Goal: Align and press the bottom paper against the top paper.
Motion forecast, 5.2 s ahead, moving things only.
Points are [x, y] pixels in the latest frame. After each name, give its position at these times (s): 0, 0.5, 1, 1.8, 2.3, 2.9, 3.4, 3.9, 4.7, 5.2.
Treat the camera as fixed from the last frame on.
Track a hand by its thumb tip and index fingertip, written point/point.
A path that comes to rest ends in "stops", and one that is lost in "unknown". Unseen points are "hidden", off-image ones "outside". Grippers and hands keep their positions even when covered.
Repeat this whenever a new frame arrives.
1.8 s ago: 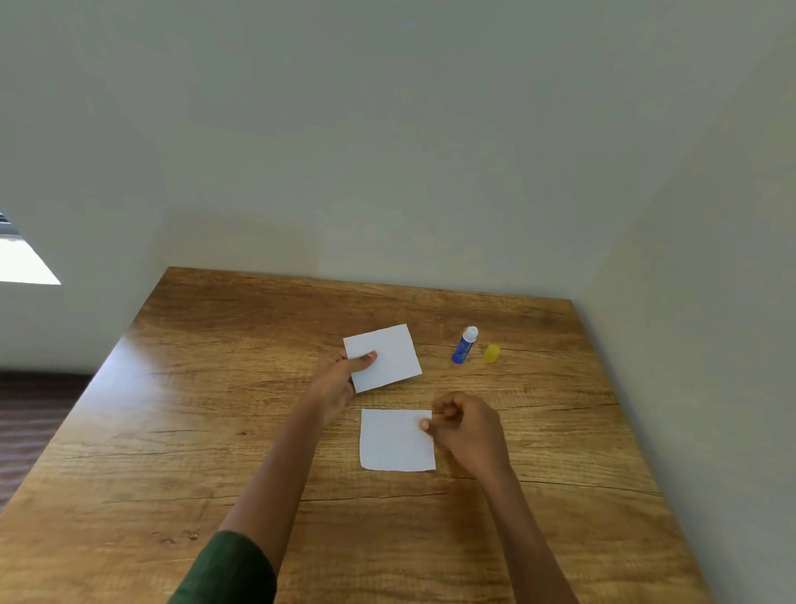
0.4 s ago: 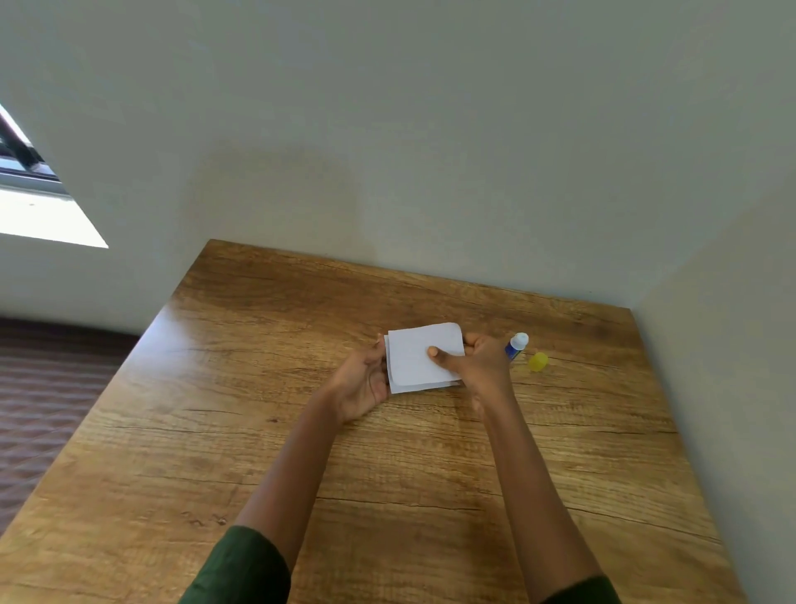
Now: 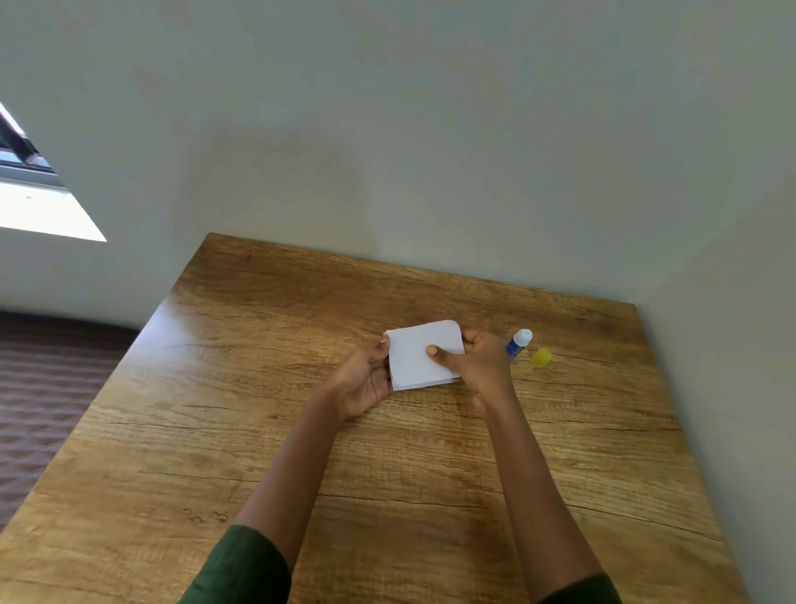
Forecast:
left hand: [390, 340]/[411, 343] [390, 340]/[412, 343] [389, 345]/[411, 340] [391, 351]/[412, 341] [391, 350]/[412, 341] [390, 347]/[412, 340] [400, 347]/[414, 344] [399, 348]/[413, 345] [401, 350]/[408, 352] [405, 354]/[414, 361]
right hand: [427, 346]/[441, 334] [427, 347]/[443, 333] [426, 345]/[440, 329] [429, 345]/[440, 330] [429, 345]/[441, 331] [428, 346]/[441, 330] [427, 343]/[445, 334] [424, 347]/[443, 334] [450, 332]/[458, 330] [457, 336]/[472, 327]

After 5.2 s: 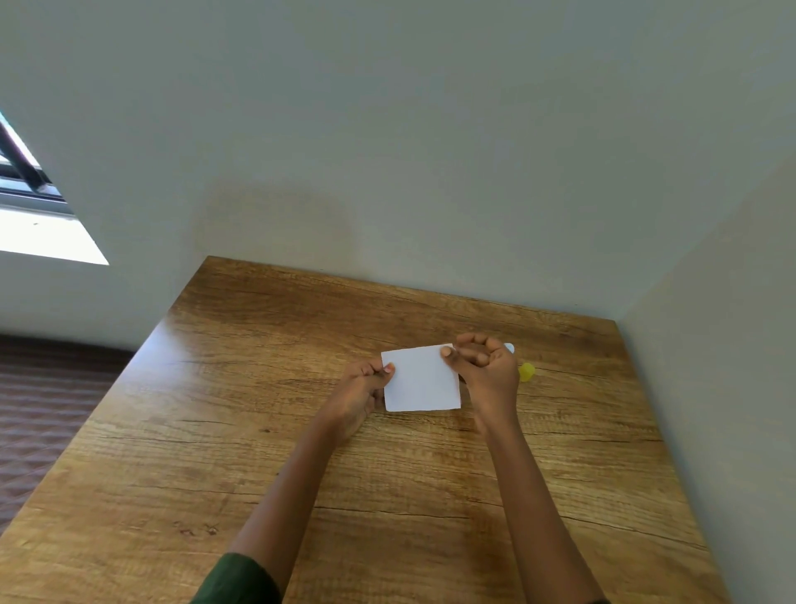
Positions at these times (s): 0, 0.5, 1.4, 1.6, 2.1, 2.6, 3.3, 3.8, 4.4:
white paper square: [420, 379] [418, 379] [417, 381] [420, 381] [416, 385] stops
left hand: [394, 369]/[403, 376] [400, 364]/[406, 360] [399, 359]/[405, 361] [404, 359]/[410, 360] [404, 349]/[402, 361] [406, 346]/[406, 362] [406, 345]/[406, 356] [430, 362]/[417, 364] [426, 354]/[421, 357]
right hand: [442, 350]/[457, 342] [439, 350]/[459, 342] [441, 354]/[444, 344] [443, 354]/[446, 350] [439, 353]/[443, 361] [445, 352]/[449, 369] [446, 355]/[444, 363] [443, 357]/[441, 367] [427, 358]/[433, 358]

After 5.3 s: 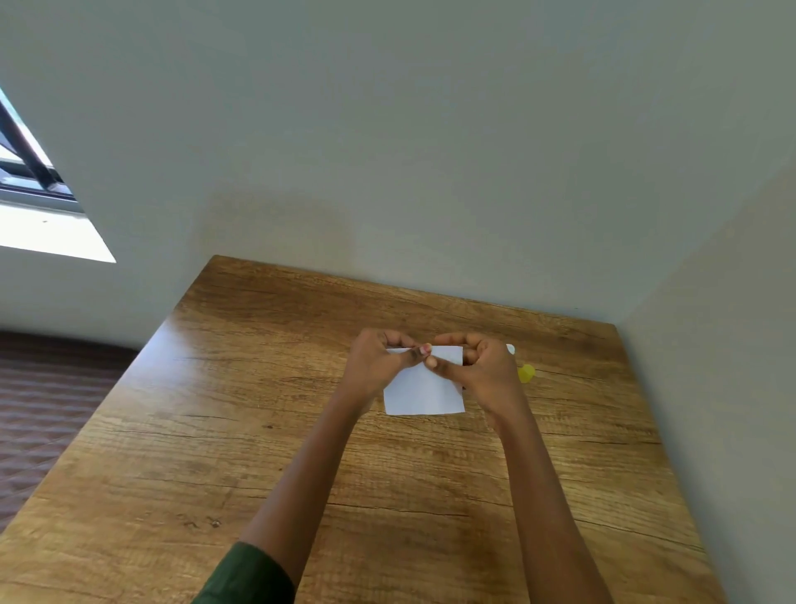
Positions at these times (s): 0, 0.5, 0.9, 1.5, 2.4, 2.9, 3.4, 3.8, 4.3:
white paper square: [424, 382] [422, 378] [423, 377] [424, 371] [419, 386] [428, 375] [424, 366] [425, 366] [406, 386]
left hand: [431, 347]/[425, 356] [426, 346]/[421, 351] [428, 344]/[424, 347] [422, 340]/[418, 343] [423, 335]/[422, 343] [417, 322]/[417, 338] [430, 336]/[422, 337] [407, 313]/[416, 345] [405, 336]/[405, 340]
right hand: [425, 360]/[436, 345] [440, 347]/[441, 354] [451, 337]/[443, 355] [448, 345]/[437, 364] [445, 364]/[446, 368] [446, 354]/[444, 355] [449, 340]/[441, 359] [443, 346]/[443, 360] [424, 382]/[429, 387]

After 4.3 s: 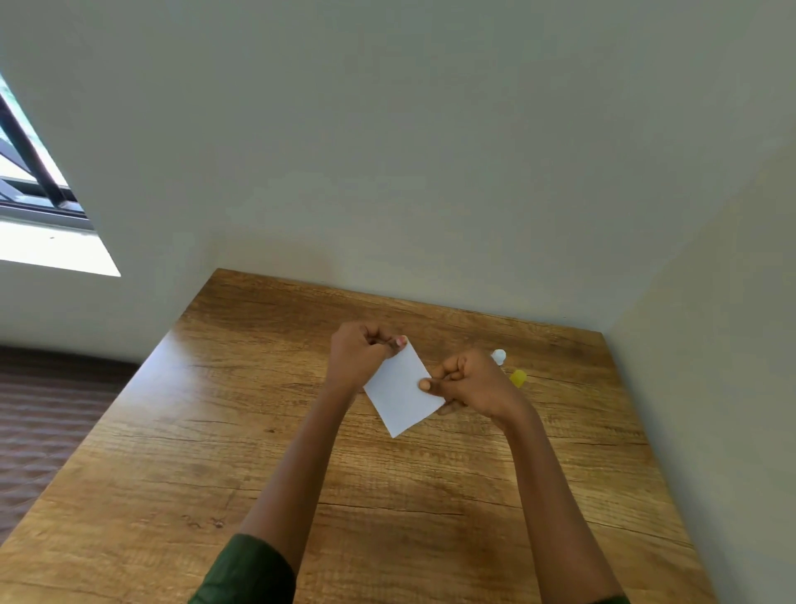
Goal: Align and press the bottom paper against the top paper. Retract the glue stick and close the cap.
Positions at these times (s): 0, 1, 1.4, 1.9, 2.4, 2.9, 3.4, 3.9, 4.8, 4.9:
white paper square: [403, 389] [419, 323] [424, 329] [429, 357] [428, 354] [410, 395] [414, 404] [416, 411] stops
blue glue stick: [498, 357] [498, 357] [498, 357] [498, 357] [498, 357] [498, 357] [498, 357] [498, 357] [450, 357] [444, 358]
left hand: [402, 341]/[401, 345] [435, 363]/[423, 335] [432, 370]/[418, 329] [408, 373]/[420, 343] [400, 352]/[399, 355] [385, 379]/[381, 377] [395, 391]/[383, 382] [390, 375]/[379, 375] [429, 349]/[455, 348] [439, 356]/[455, 350]
right hand: [420, 384]/[425, 389] [435, 347]/[429, 362] [440, 348]/[439, 357] [445, 335]/[445, 337] [439, 349]/[446, 349] [431, 380]/[443, 383] [431, 392]/[444, 391] [491, 381]/[502, 374] [446, 375]/[432, 374] [442, 375]/[426, 374]

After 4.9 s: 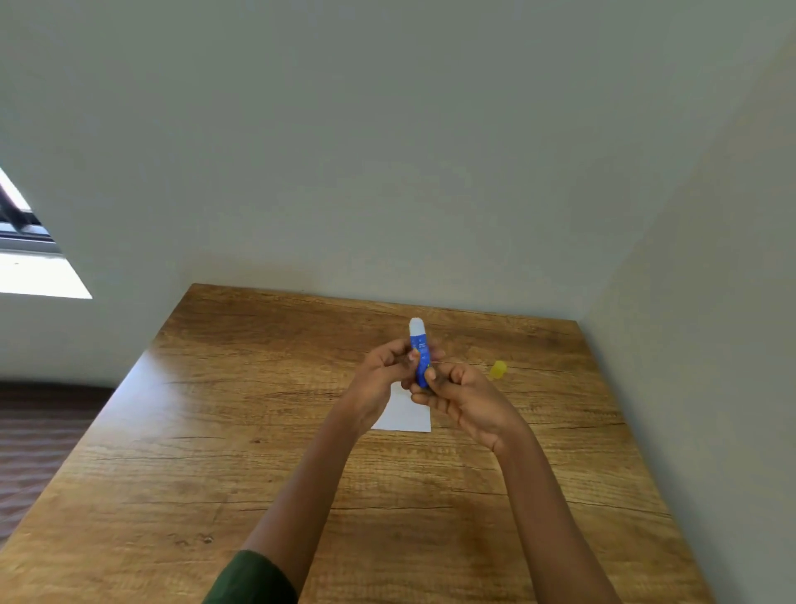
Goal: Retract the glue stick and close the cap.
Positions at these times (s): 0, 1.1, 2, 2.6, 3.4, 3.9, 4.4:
left hand: [419, 353]/[435, 347] [416, 343]/[423, 342] [421, 343]/[429, 345] [429, 340]/[434, 341] [417, 344]/[424, 346] [419, 343]/[426, 344] [427, 343]/[434, 342]
right hand: [423, 372]/[408, 372] [400, 373]/[401, 373] [397, 379]/[413, 375] [402, 372]/[421, 370] [408, 366]/[396, 372] [402, 368]/[406, 366] [407, 372]/[425, 372]

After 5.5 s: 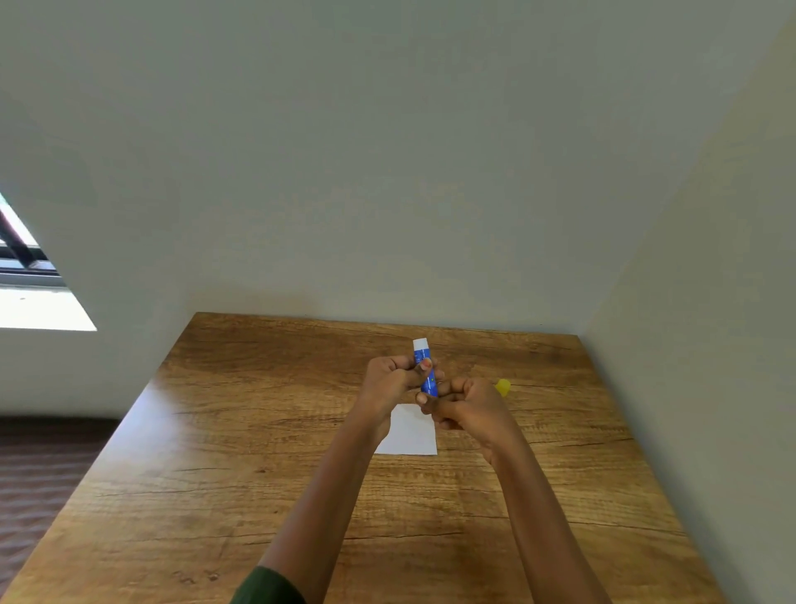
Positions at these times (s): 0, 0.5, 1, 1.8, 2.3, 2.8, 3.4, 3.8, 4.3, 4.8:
right hand: [417, 401]/[421, 397] [426, 385]/[413, 395] [418, 386]/[406, 393] [418, 391]/[405, 398] [419, 386]/[406, 396] [413, 389]/[405, 395] [415, 392]/[411, 392] [409, 398]/[427, 398] [421, 403]/[424, 404] [427, 399]/[423, 401]

